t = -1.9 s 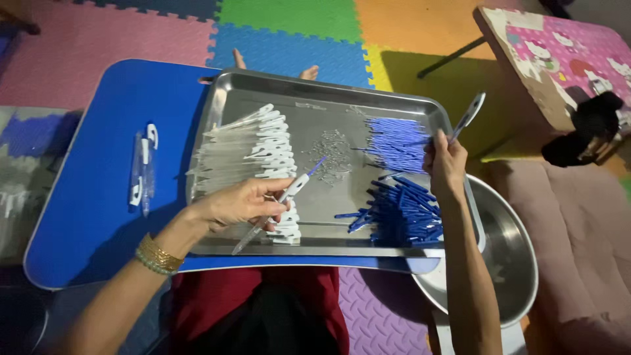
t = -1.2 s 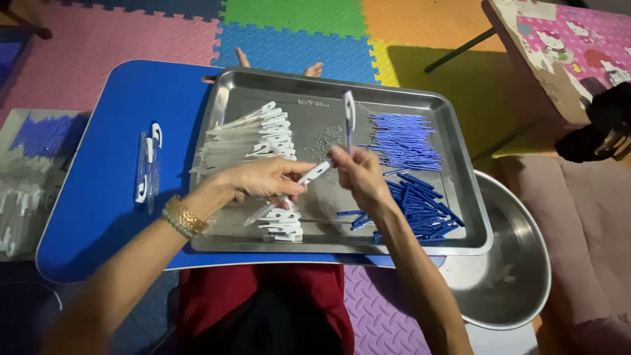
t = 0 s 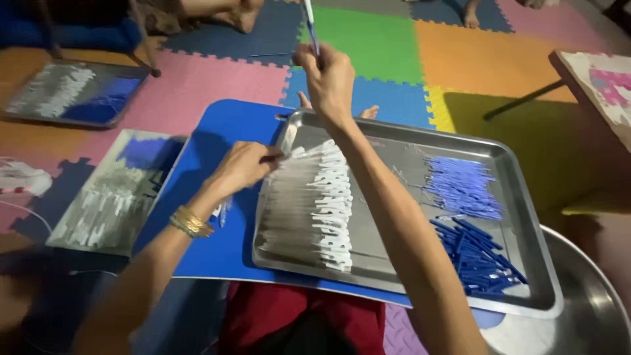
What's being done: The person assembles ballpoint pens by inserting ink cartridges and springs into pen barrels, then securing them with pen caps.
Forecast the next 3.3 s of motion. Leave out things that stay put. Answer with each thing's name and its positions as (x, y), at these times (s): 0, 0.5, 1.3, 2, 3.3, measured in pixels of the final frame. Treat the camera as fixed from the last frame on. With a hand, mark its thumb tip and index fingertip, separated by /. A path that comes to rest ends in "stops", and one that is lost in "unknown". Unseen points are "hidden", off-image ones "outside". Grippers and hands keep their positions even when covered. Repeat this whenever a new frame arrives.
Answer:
assembled clear pen with white clip and blue button: (313, 32) (463, 169) (532, 200) (397, 170) (471, 250)
clear pen barrel with white clip: (271, 159) hidden hidden (293, 163) (284, 152)
thin blue ink refill: (281, 55) (434, 189) (481, 222) (369, 190) hidden
left hand: (283, 161)/(286, 157) (303, 181)/(311, 172) (310, 185)/(321, 176) (315, 179)/(322, 182) (251, 157)/(240, 146)
right hand: (305, 56)/(295, 55) (446, 182)/(438, 188) (511, 204)/(504, 210) (366, 189)/(362, 187) (446, 257)/(434, 250)

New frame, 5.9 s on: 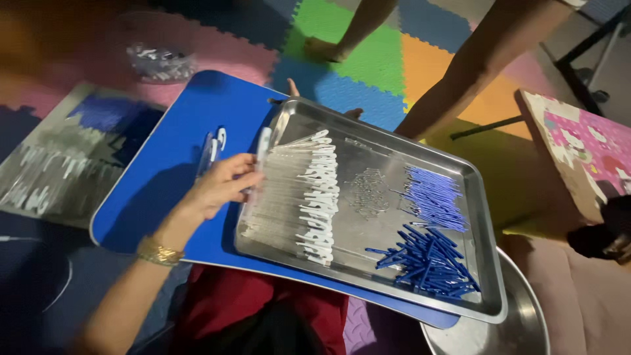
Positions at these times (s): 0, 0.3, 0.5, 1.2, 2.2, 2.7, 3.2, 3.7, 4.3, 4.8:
assembled clear pen with white clip and blue button: hidden hidden (479, 260) (416, 224) (416, 243) (426, 249) (346, 247) (384, 170) (386, 223) (375, 224)
clear pen barrel with white clip: (256, 173) (283, 186) (297, 207) (306, 220) hidden hidden hidden hidden hidden hidden
clear pen with white clip: (204, 156) (204, 156) (204, 156) (204, 156) (198, 164) (187, 151) (239, 164) (289, 224) (295, 221) (300, 223)
dark blue pen plunger: hidden hidden hidden hidden hidden hidden (296, 210) (334, 204) (324, 179) (325, 181)
left hand: (261, 176)/(264, 163) (285, 199)/(292, 169) (300, 215)/(309, 189) (311, 224)/(316, 209) (210, 152)/(202, 146) (193, 155)/(195, 139) (264, 178)/(261, 162) (294, 227)/(308, 207) (305, 224)/(319, 212) (310, 229)/(320, 208)

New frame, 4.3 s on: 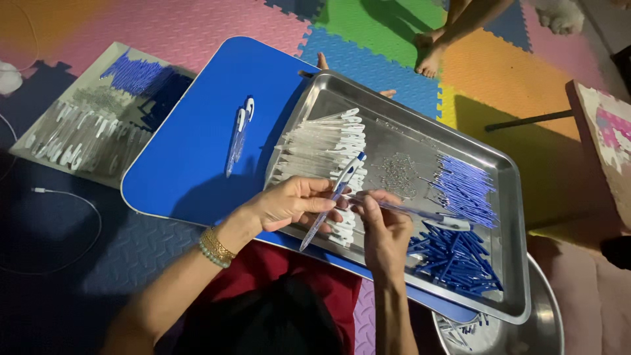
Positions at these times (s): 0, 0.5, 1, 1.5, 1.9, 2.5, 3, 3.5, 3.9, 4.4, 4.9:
assembled clear pen with white clip and blue button: (419, 213) (409, 213) (416, 220) (409, 222) (365, 253) (433, 190) (515, 177) (487, 191) (466, 202) (428, 182) (481, 192)
clear pen with white clip: (331, 202) (335, 205) (340, 206) (336, 219) (338, 218) (360, 221) (350, 226) (352, 224) (392, 195) (406, 171) (376, 149)
dark blue pen plunger: (358, 161) (359, 163) (361, 164) (362, 175) (360, 175) (394, 199) (449, 191) hidden hidden hidden hidden
thin blue ink refill: hidden hidden hidden hidden hidden hidden hidden hidden hidden (404, 198) (421, 188)
left hand: (335, 205)/(349, 194) (339, 211)/(350, 191) (350, 212)/(356, 190) (346, 218)/(354, 208) (340, 217)/(351, 203) (356, 224)/(377, 201) (340, 230)/(359, 204) (342, 226)/(356, 201) (375, 200)/(386, 200) (390, 182)/(384, 183) (350, 149)/(359, 151)
right hand: (368, 199)/(369, 195) (358, 194)/(363, 192) (357, 193)/(360, 195) (363, 203)/(359, 205) (339, 215)/(345, 207) (399, 195)/(389, 191) (475, 187)/(461, 188) (483, 231)/(477, 242) (444, 212)/(420, 205) (404, 196)/(397, 199) (455, 202)/(448, 205)

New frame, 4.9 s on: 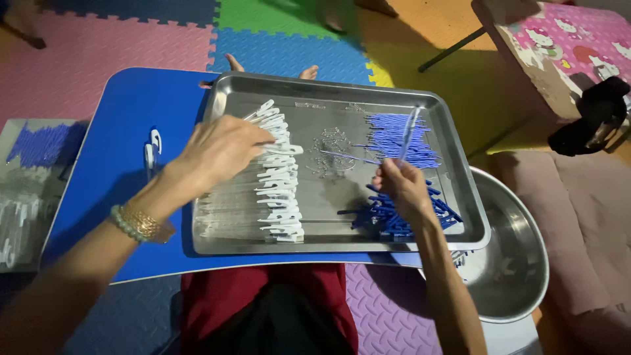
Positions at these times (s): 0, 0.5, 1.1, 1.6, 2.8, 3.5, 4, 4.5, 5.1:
assembled clear pen with white clip and blue button: (407, 141) (444, 141) (410, 138) (446, 133) (392, 192) (333, 191) (342, 203) (357, 161) (360, 134)
clear pen with white clip: (258, 146) (244, 163) hidden hidden hidden hidden hidden hidden hidden
clear pen with white clip: (158, 158) (158, 158) (158, 158) (158, 158) (157, 182) (255, 204) (262, 212) (271, 226) (276, 250)
thin blue ink refill: (353, 158) (401, 170) (365, 172) (414, 171) hidden hidden hidden hidden hidden
dark blue pen plunger: hidden hidden hidden hidden (150, 132) (267, 157) (274, 158) (301, 178) (319, 185)
left hand: (257, 149)/(270, 147) (240, 172)/(245, 162) (264, 176)/(268, 163) (321, 173)/(322, 175) (166, 177)/(165, 164) (264, 206)/(266, 187) (279, 207)/(278, 185) (286, 224)/(293, 190) (289, 245)/(306, 195)
right hand: (387, 160)/(383, 164) (425, 155)/(423, 161) (393, 165)/(390, 169) (430, 152)/(428, 158) (344, 193)/(344, 190) (277, 193)/(282, 191) (274, 194)/(281, 191) (318, 171)/(308, 170) (335, 155)/(329, 177)

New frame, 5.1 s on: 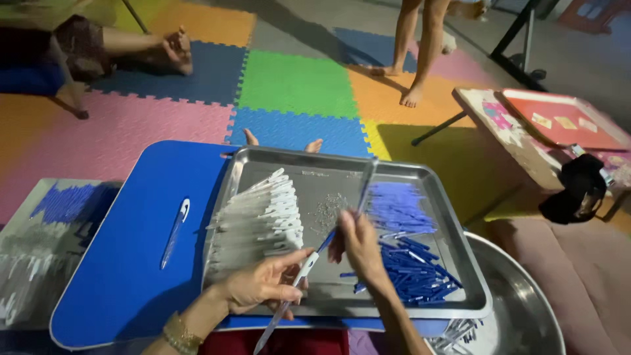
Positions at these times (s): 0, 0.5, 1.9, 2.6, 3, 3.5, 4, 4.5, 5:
assembled clear pen with white clip and blue button: (364, 194) (422, 189) (399, 204) (453, 203) (355, 208) (353, 205) (341, 205) (388, 202) (378, 222)
clear pen with white clip: (287, 301) (308, 298) (305, 285) (302, 261) (319, 219) (307, 187) (262, 222) hidden hidden
clear pen with white clip: (175, 233) (175, 233) (175, 233) (175, 233) (175, 233) (175, 233) (175, 233) (179, 228) (213, 243)
dark blue pen plunger: (328, 239) (381, 224) hidden hidden hidden hidden hidden hidden hidden
thin blue ink refill: hidden (350, 250) (359, 242) (412, 232) hidden hidden hidden hidden hidden
dark blue pen plunger: hidden hidden hidden hidden hidden hidden hidden (190, 195) (226, 200)
left hand: (300, 295)/(316, 249) (320, 296)/(337, 255) (320, 281)/(334, 249) (317, 268)/(331, 245) (326, 222)/(325, 222) (319, 203)/(323, 206) (271, 230)/(277, 217) (190, 212)/(181, 198) (222, 235)/(228, 220)
right hand: (342, 212)/(337, 232) (400, 206)/(393, 215) (384, 220)/(380, 222) (432, 210)/(430, 209) (354, 218)/(335, 221) (343, 220)/(335, 222) (342, 222)/(352, 226) (384, 211)/(367, 225) (346, 242)/(338, 252)

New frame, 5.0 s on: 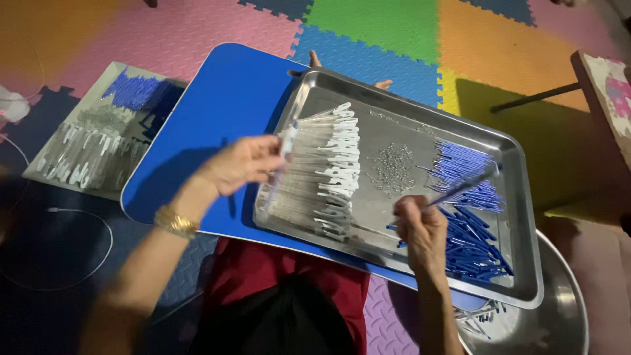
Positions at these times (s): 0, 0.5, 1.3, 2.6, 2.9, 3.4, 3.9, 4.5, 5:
assembled clear pen with white clip and blue button: (456, 189) (410, 213) (414, 218) (398, 205) (413, 183) (467, 170) (415, 174) (530, 188) (513, 213)
clear pen with white clip: (280, 166) (327, 207) (336, 213) (327, 239) (330, 254) (323, 259) (324, 257) (328, 262) (319, 258)
dark blue pen plunger: (295, 124) (344, 161) (355, 169) (360, 201) (370, 212) (406, 192) hidden hidden hidden
thin blue ink refill: hidden hidden hidden hidden hidden (364, 219) (371, 216) (463, 207) hidden
left hand: (285, 160)/(292, 146) (333, 210)/(343, 190) (347, 216)/(353, 196) (337, 244)/(356, 211) (335, 256)/(359, 215) (334, 258)/(359, 218) (334, 258)/(361, 221) (337, 260)/(366, 231) (330, 257)/(356, 226)
right hand: (411, 201)/(398, 208) (356, 203)/(364, 200) (355, 198)/(359, 201) (370, 200)/(362, 191) (384, 195)/(370, 204) (430, 178)/(412, 188) (392, 200)/(385, 213) (501, 194)/(496, 197) (486, 226)/(483, 230)

